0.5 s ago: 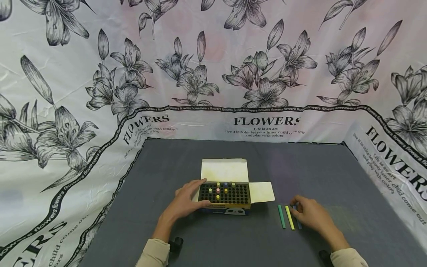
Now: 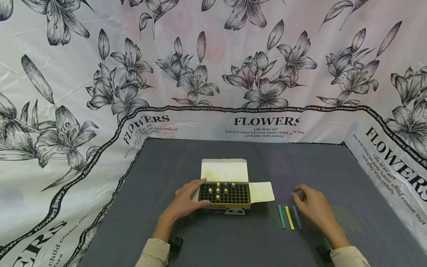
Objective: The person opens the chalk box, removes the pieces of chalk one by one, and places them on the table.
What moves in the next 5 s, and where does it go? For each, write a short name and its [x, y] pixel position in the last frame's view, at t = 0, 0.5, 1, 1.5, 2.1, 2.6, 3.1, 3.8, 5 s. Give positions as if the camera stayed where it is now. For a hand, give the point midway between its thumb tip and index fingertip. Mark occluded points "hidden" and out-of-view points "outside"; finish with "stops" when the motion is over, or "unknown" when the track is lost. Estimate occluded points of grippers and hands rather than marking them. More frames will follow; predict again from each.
yellow-green chalk stick: [234, 185] [234, 185] [234, 185] [234, 185] [234, 185] [233, 183] [233, 179] [240, 176] [299, 189]
right hand: [293, 192] [278, 182] [252, 181] [239, 186] [236, 184] [236, 182] [236, 179] [246, 172] [305, 180]

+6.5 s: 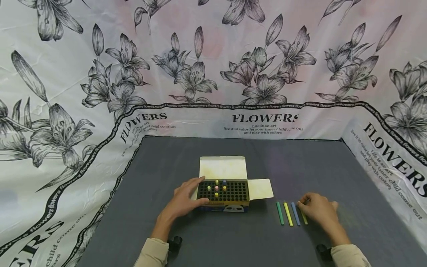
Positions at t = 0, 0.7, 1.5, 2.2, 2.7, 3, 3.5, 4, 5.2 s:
orange-yellow chalk stick: [224, 188] [224, 188] [224, 188] [224, 188] [224, 188] [224, 187] [225, 184] [226, 182] [265, 181]
right hand: [300, 202] [294, 180] [243, 178] [228, 188] [227, 188] [227, 187] [227, 184] [229, 179] [270, 173]

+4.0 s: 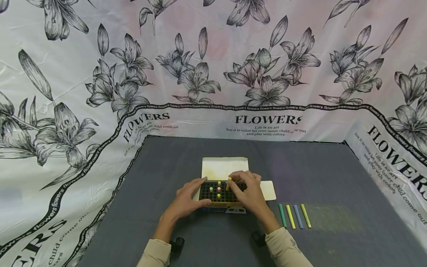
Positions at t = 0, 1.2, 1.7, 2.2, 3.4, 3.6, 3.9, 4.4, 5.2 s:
orange-yellow chalk stick: [229, 183] [268, 183] [288, 189] [311, 200] [314, 216] stops
right hand: [232, 180] [273, 174] [294, 181] [313, 189] [312, 205] [312, 201] [300, 182] [254, 180] [231, 183]

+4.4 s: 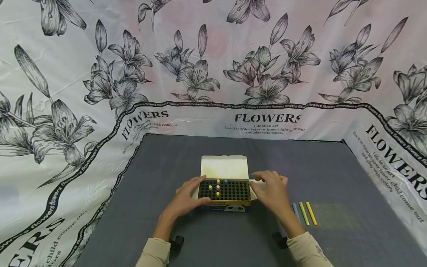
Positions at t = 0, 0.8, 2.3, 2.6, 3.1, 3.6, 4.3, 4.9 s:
blue chalk stick: [225, 181] [225, 181] [227, 176] [228, 173] [237, 173] [262, 175] [306, 191] [326, 200]
right hand: [253, 179] [231, 182] [229, 176] [230, 174] [241, 170] [266, 170] [310, 185] [330, 193]

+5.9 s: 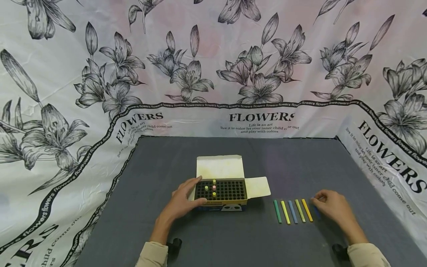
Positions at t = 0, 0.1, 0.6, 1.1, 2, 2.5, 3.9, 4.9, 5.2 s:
yellow chalk stick: [214, 194] [214, 194] [214, 194] [214, 194] [214, 194] [214, 194] [214, 193] [215, 188] [222, 185]
right hand: [315, 198] [313, 198] [312, 200] [310, 182] [247, 179] [226, 188] [217, 191] [219, 184] [227, 179]

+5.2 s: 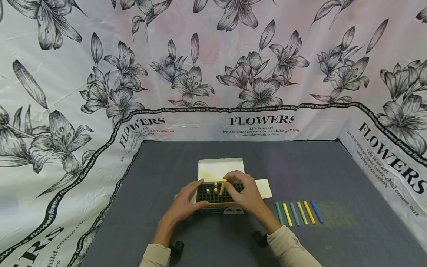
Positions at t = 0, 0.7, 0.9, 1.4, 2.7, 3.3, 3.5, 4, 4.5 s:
yellow chalk stick: [223, 187] [259, 185] [271, 184] [306, 192] [325, 213] stops
right hand: [227, 181] [265, 177] [277, 177] [310, 183] [321, 201] [317, 187] [302, 176] [260, 176] [235, 184]

